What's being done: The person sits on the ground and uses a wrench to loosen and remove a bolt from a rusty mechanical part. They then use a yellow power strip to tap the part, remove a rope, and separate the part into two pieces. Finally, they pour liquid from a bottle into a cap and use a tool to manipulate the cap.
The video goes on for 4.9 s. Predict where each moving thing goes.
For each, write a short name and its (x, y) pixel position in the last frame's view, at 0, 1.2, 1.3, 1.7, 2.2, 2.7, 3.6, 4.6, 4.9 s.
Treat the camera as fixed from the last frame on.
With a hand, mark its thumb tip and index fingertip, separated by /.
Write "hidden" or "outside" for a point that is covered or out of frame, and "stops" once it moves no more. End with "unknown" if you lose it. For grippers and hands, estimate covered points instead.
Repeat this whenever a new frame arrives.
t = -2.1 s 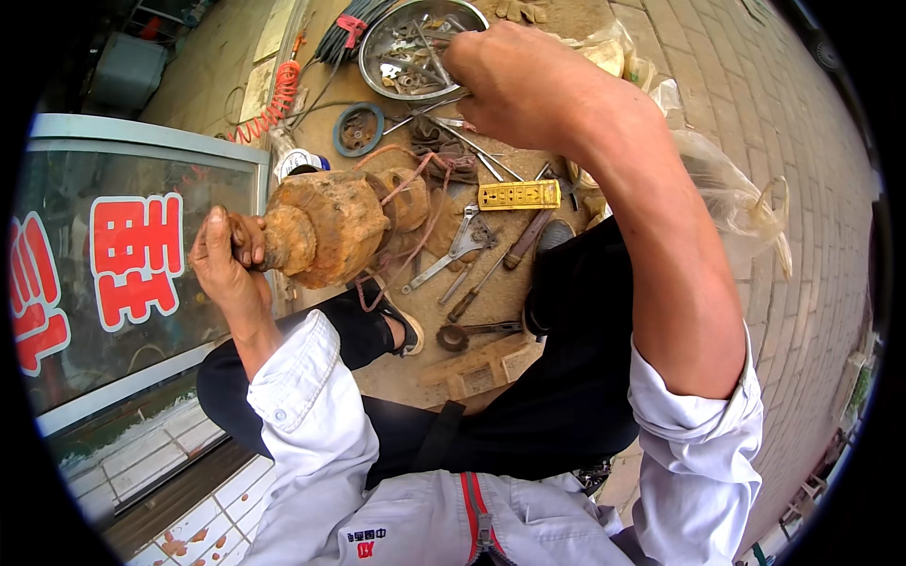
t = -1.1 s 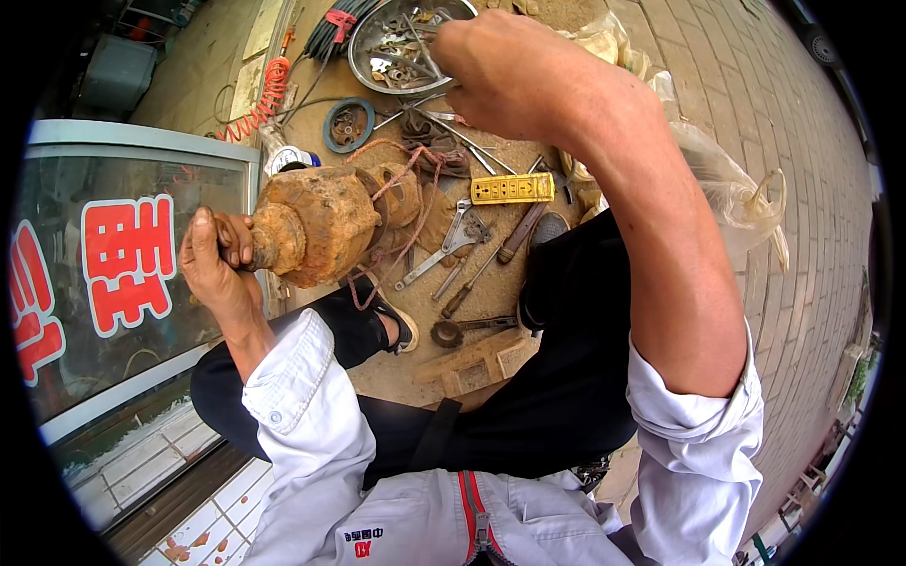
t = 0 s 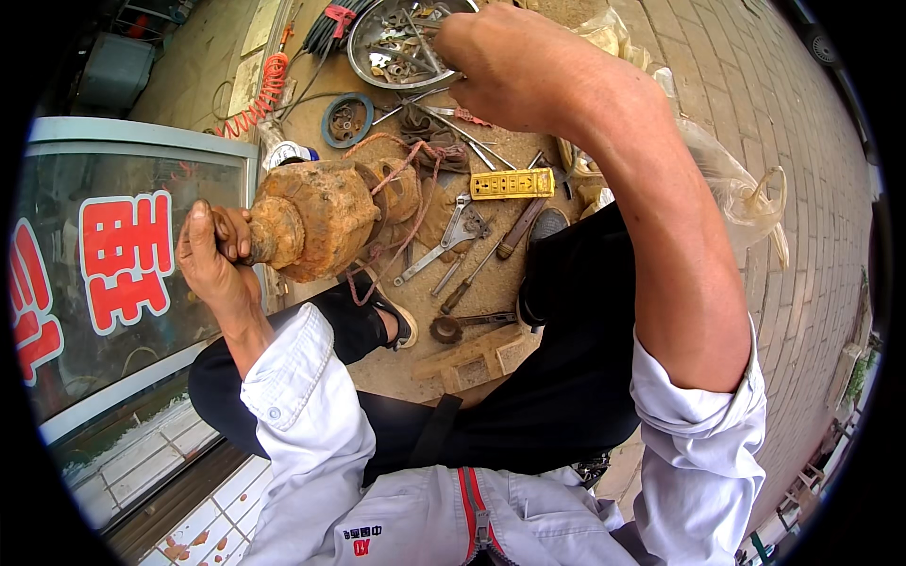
rusty pump motor assembly: (327, 215) (318, 176) (316, 173) (307, 193) (308, 232) (304, 228) (299, 212) (275, 257) (283, 262)
dark brown rag: (433, 139) (422, 140) (424, 142) (493, 151) (601, 86) (620, 96) stops
reddish rope: (415, 201) (415, 201) (415, 201) (415, 201) (415, 201) (415, 201) (415, 201) (407, 210) (424, 232)
left hand: (195, 204)/(218, 238) (181, 236)/(209, 274) (181, 230)/(209, 268) (197, 216)/(224, 251) (208, 209)/(234, 236) (205, 252)/(232, 285) (197, 266)/(224, 297) (214, 248)/(242, 275) (209, 283)/(238, 310)
right hand: (502, 93)/(501, 89) (439, 156)/(444, 139) (441, 159)/(443, 144) (498, 129)/(501, 118) (571, 46)/(573, 35) (477, 192)/(485, 183) (486, 187)/(497, 179) (377, 168)/(388, 178) (415, 210)/(416, 219)

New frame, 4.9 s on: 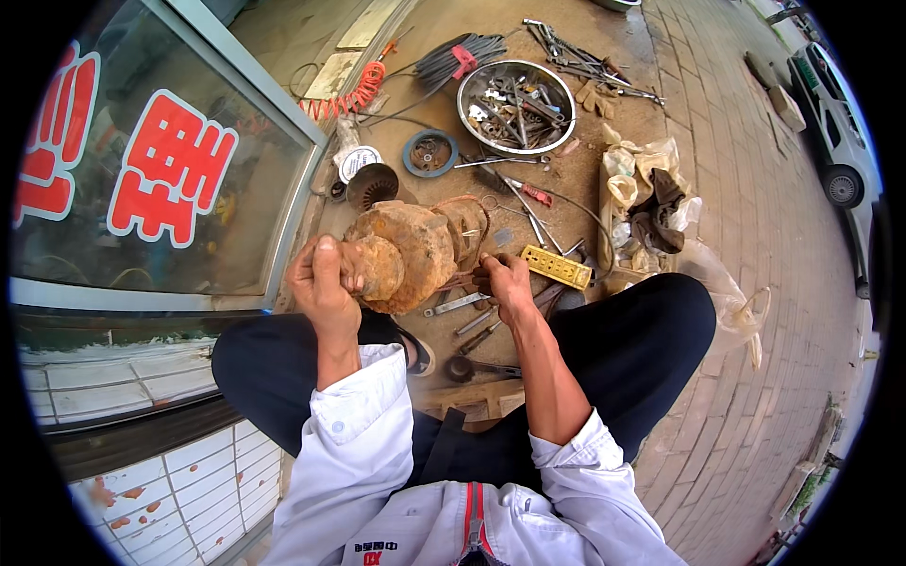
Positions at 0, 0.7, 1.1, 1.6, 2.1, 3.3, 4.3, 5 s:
rusty pump motor assembly: (413, 250) (401, 272) (394, 270) (395, 269) (399, 269) (445, 263) (449, 254) (433, 250)
reddish rope: (471, 276) (431, 295) stops
left hand: (325, 238)/(338, 276) (268, 298)/(286, 325) (253, 299)/(270, 327) (239, 295)/(259, 323) (241, 284)/(255, 318) (307, 268)/(315, 284) (267, 219)/(269, 219) (239, 189)/(230, 184)
right hand: (484, 254)/(479, 262) (470, 264)/(473, 268) (492, 239)/(493, 244) (464, 218)/(461, 229) (457, 212)/(457, 233) (529, 213)/(549, 234) (529, 202)/(556, 215) (483, 254)/(483, 254)

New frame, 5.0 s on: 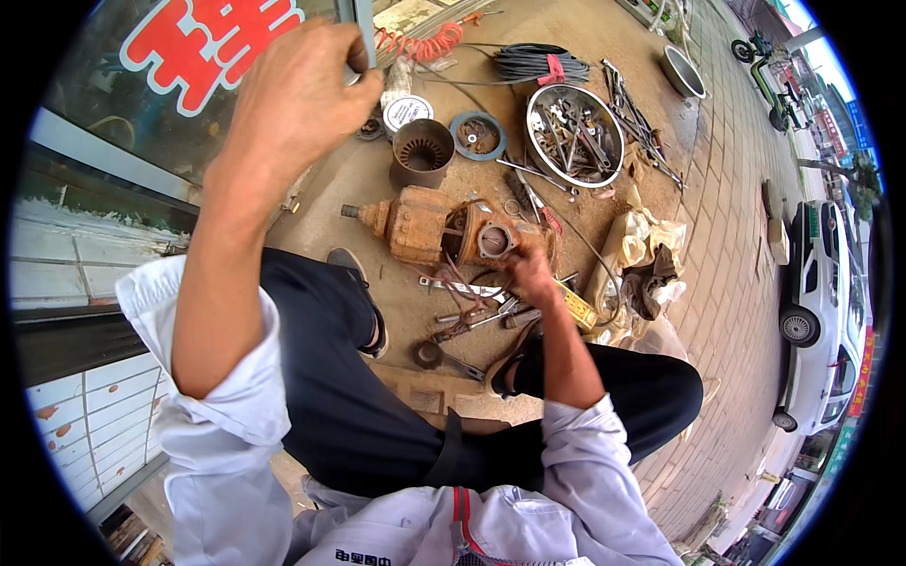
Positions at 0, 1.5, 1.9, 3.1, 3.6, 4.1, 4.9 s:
cylindrical metal motor stator: (422, 153) (422, 153) (422, 153) (422, 153) (422, 153) (423, 157) (507, 172)
left hand: (358, 72)/(341, 60) (381, 113)/(361, 102) (384, 152)/(371, 134) unknown
right hand: (503, 256)/(501, 255) (592, 264)/(600, 244) (578, 296)/(580, 262) (595, 230)/(596, 228) (624, 277)/(618, 272) (625, 264)/(628, 256) (631, 266)/(630, 259)

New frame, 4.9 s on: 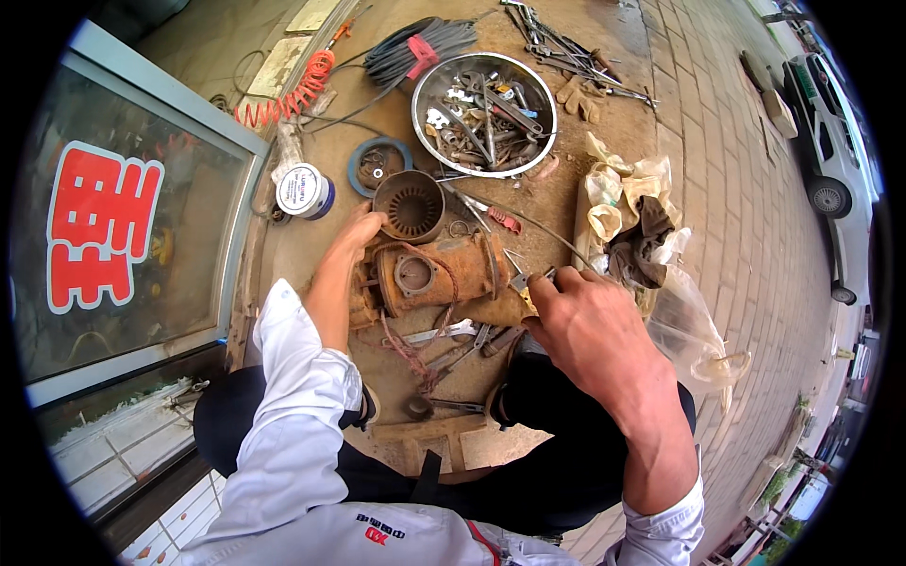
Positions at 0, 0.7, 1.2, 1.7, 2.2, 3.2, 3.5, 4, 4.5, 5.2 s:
left hand: (383, 220)/(383, 208) (199, 209)/(204, 160) (226, 349)/(217, 305) (232, 352)/(224, 311) (228, 347)/(219, 308) (229, 333)/(219, 305) (228, 334)/(220, 305) (232, 345)/(225, 305) (246, 339)/(238, 296) (253, 334)/(248, 291)
right hand: (553, 312)/(552, 300) (493, 277)/(508, 262) (491, 291)/(501, 263) (480, 304)/(485, 271) (485, 325)/(489, 301) (484, 326)/(485, 300) (484, 326)/(484, 299) (483, 327)/(489, 302) (489, 320)/(493, 312) (494, 323)/(505, 310)

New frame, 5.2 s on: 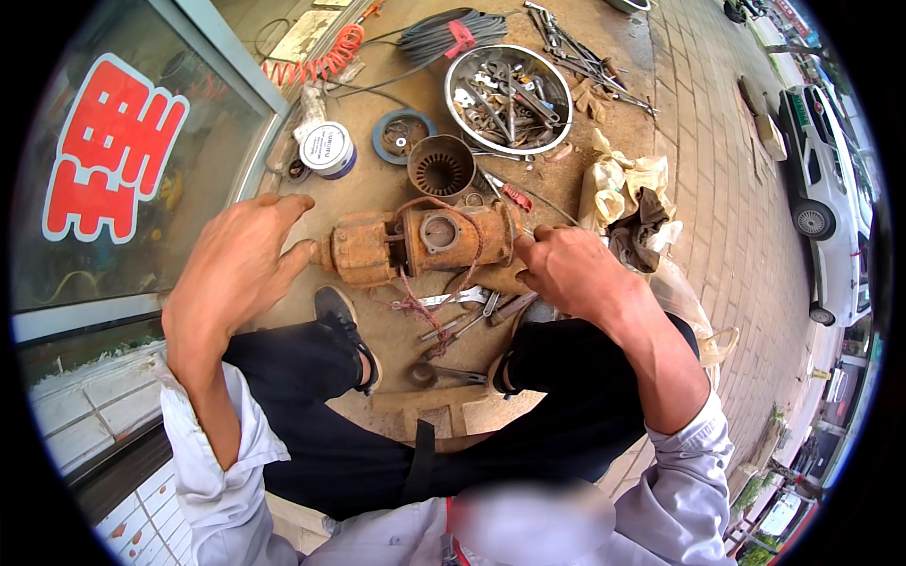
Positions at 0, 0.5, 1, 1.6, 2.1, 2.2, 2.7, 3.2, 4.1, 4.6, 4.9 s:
left hand: (301, 250)/(300, 207) (297, 253)/(295, 210) (327, 312)/(327, 264) (342, 285)/(328, 245) unknown
right hand: (530, 266)/(538, 257) (525, 277)/(534, 256) (525, 337)/(516, 326) (494, 374)/(496, 341) unknown

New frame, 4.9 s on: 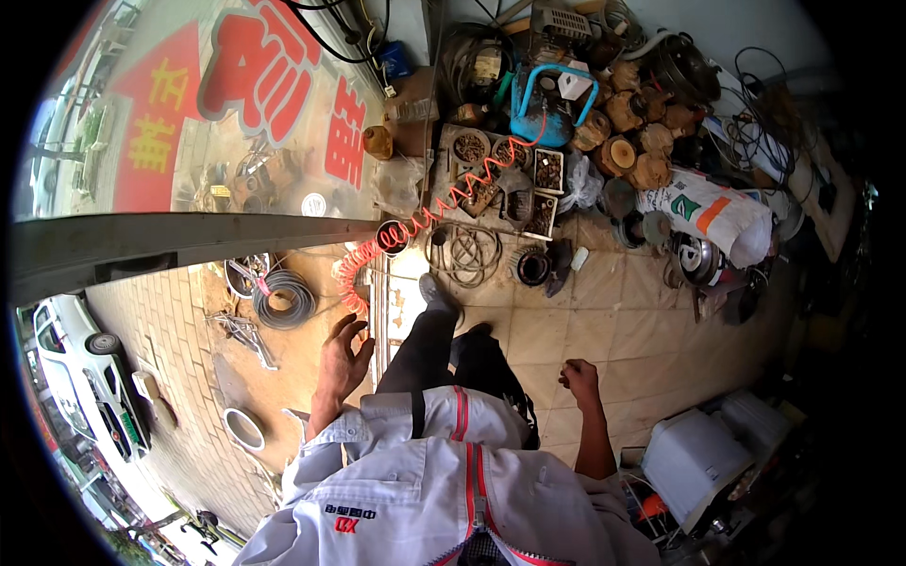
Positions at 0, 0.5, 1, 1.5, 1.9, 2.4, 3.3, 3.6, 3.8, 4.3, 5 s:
yellow plastic oil bottle: (378, 141) (378, 141) (378, 141) (377, 142) (375, 145) (380, 148) (410, 240) (420, 250) (418, 256) (423, 274) (422, 260)
clear bottle with yellow cap: (413, 110) (413, 110) (413, 110) (413, 110) (413, 110) (413, 110) (413, 110) (413, 110) (413, 110) (415, 110) (497, 112)
left hand: (370, 344)/(364, 325) (359, 230)/(352, 215) (361, 149)/(354, 132) (362, 140)/(351, 140) (360, 144)/(354, 143) (365, 149)/(357, 150) (408, 257)/(397, 250) (420, 268)/(410, 261) (421, 274)/(410, 267) (428, 290)/(417, 286) (424, 284)/(412, 277)
right hand: (565, 367)/(564, 366) (540, 326)/(541, 326) (537, 315)/(538, 317) (542, 308)/(541, 310) (540, 310)/(540, 311) (531, 283)/(531, 285) (472, 210)/(476, 210) (472, 214)/(475, 213) (463, 170)/(465, 170) (434, 102)/(449, 106) (528, 114)/(517, 122)

